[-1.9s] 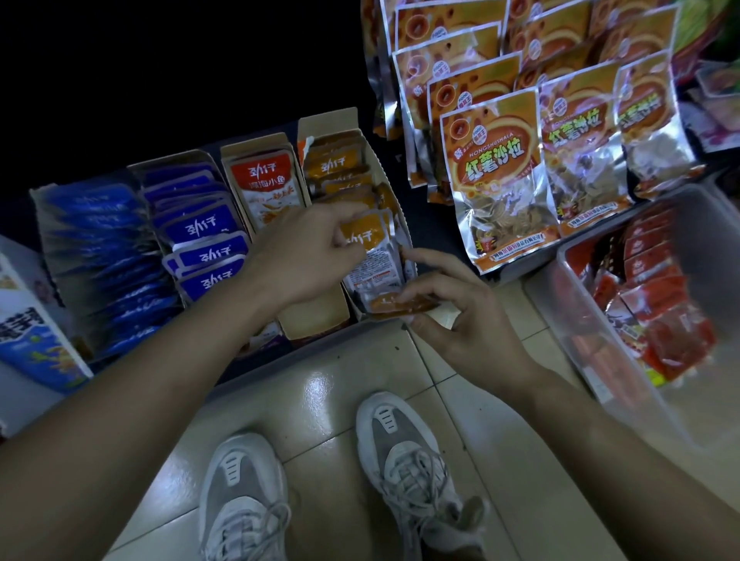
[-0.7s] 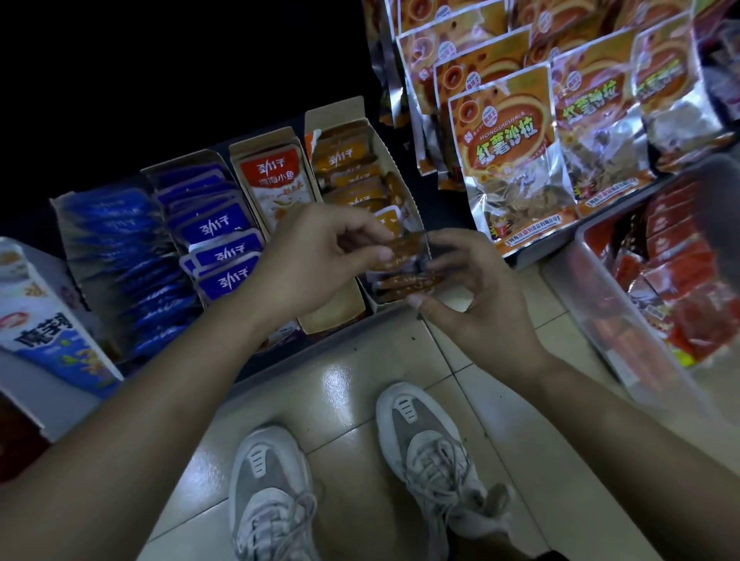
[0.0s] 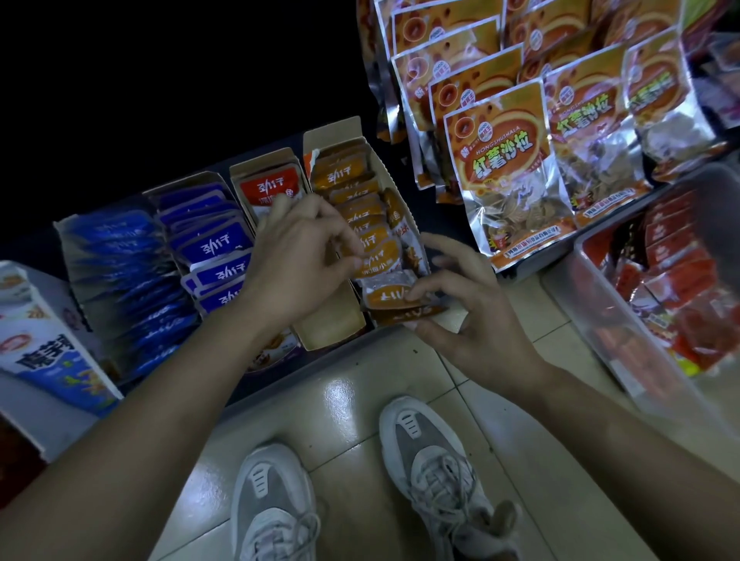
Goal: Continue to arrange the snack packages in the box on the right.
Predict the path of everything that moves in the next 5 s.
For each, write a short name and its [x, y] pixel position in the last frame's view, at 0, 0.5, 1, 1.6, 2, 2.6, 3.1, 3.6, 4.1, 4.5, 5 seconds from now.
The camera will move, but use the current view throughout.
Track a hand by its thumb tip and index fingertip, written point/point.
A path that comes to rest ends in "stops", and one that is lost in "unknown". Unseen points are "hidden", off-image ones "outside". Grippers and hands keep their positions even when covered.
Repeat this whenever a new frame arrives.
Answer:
bunch of small orange snack packets: [402, 305] [404, 303] [403, 297] [402, 301] [402, 303] [395, 290] [395, 284] [390, 271] [387, 231] [382, 230] [382, 235]
left hand: [362, 259]/[364, 249] [359, 239]/[359, 210] [353, 212]/[351, 192] [409, 219]/[392, 194] [405, 207]/[403, 201] [386, 235]/[398, 215] [338, 226]/[340, 187] [358, 239]/[361, 214] [343, 180]/[343, 161] [342, 193]/[343, 149] [334, 214]/[334, 208]
right hand: [405, 320]/[408, 301] [411, 317]/[405, 272] [412, 316]/[404, 279] [416, 319]/[409, 280] [415, 321]/[411, 282] [409, 302]/[421, 259] [386, 296]/[391, 263] [403, 293]/[399, 246] [396, 237]/[403, 191] [377, 250]/[412, 173] [401, 247]/[399, 203]

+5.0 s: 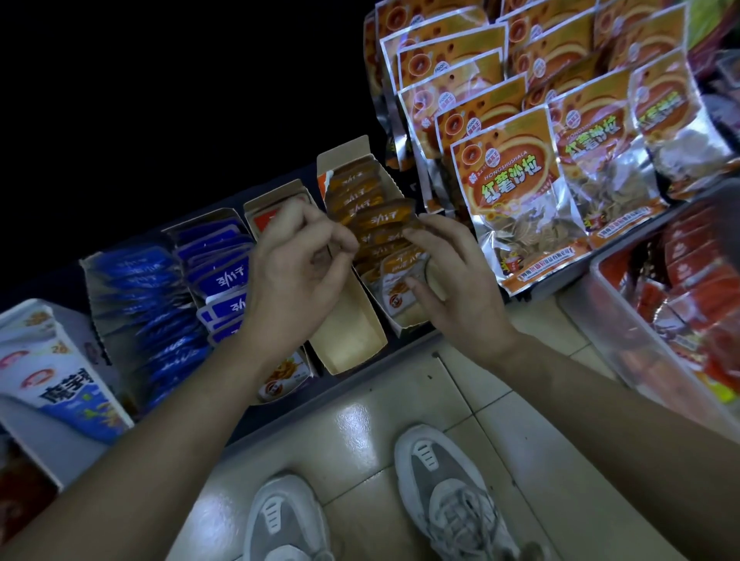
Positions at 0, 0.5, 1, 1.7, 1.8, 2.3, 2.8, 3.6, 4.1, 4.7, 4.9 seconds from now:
bunch of small orange snack packets: [393, 264] [399, 285] [400, 274] [393, 269] [393, 268] [398, 271] [399, 269] [394, 267] [397, 278] [397, 264] [399, 274]
left hand: [344, 245]/[345, 239] [373, 286]/[368, 265] [372, 254]/[370, 244] [382, 272]/[350, 219] [380, 280]/[350, 227] [349, 242]/[353, 220] [351, 245]/[359, 225] [336, 231]/[349, 204] [369, 244]/[371, 225] [354, 226]/[358, 206] [360, 253]/[370, 233]
right hand: [412, 274]/[409, 231] [421, 297]/[417, 282] [417, 271]/[428, 258] [400, 271]/[409, 200] [400, 277]/[402, 210] [421, 270]/[414, 223] [420, 219]/[416, 218] [385, 289]/[381, 224] [399, 312]/[388, 247] [387, 286]/[382, 234] [396, 299]/[394, 246]

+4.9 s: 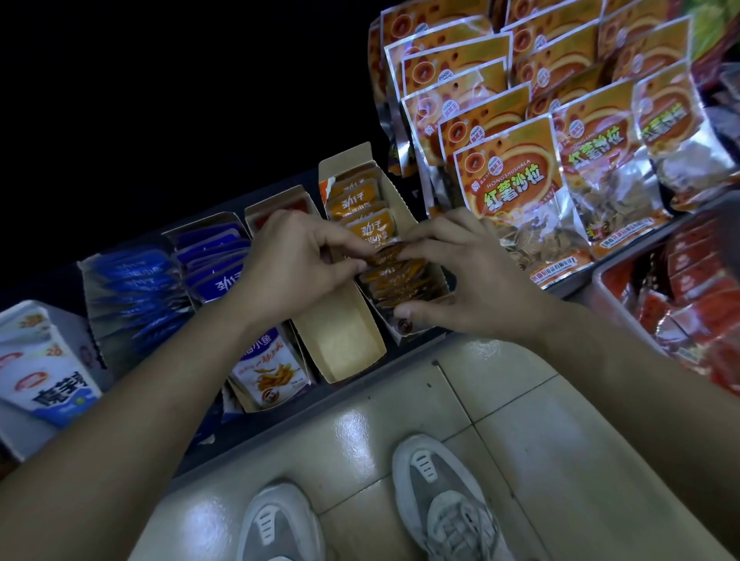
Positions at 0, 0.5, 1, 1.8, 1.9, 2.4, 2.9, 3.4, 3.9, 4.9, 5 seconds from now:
bunch of small orange snack packets: [400, 281] [398, 271] [395, 273] [394, 273] [393, 273] [399, 268] [393, 269] [381, 274] [385, 268] [398, 292] [399, 289]
left hand: [361, 259]/[371, 239] [368, 237]/[369, 218] [360, 218]/[367, 215] [353, 214]/[355, 197] [352, 212]/[351, 188] [376, 267]/[374, 229] [345, 245]/[352, 231] [357, 307]/[338, 259] [358, 312]/[344, 258] [369, 257]/[363, 248] [370, 255]/[360, 240]
right hand: [396, 306]/[396, 252] [391, 293]/[395, 243] [390, 296]/[390, 246] [408, 293]/[405, 243] [407, 285]/[403, 238] [411, 289]/[399, 223] [405, 272]/[413, 226] [375, 302]/[360, 230] [385, 266]/[372, 191] [403, 257]/[393, 244] [406, 263]/[396, 239]

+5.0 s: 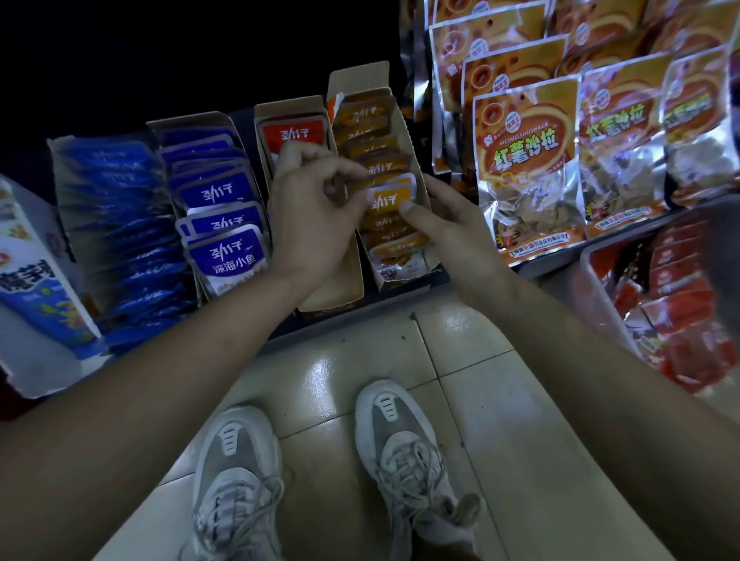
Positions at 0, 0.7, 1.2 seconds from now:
left hand: [370, 191]/[361, 173] [380, 212]/[373, 210] [387, 225]/[382, 190]
right hand: [404, 205]/[399, 179] [422, 197]/[411, 184] [425, 193]/[433, 163]

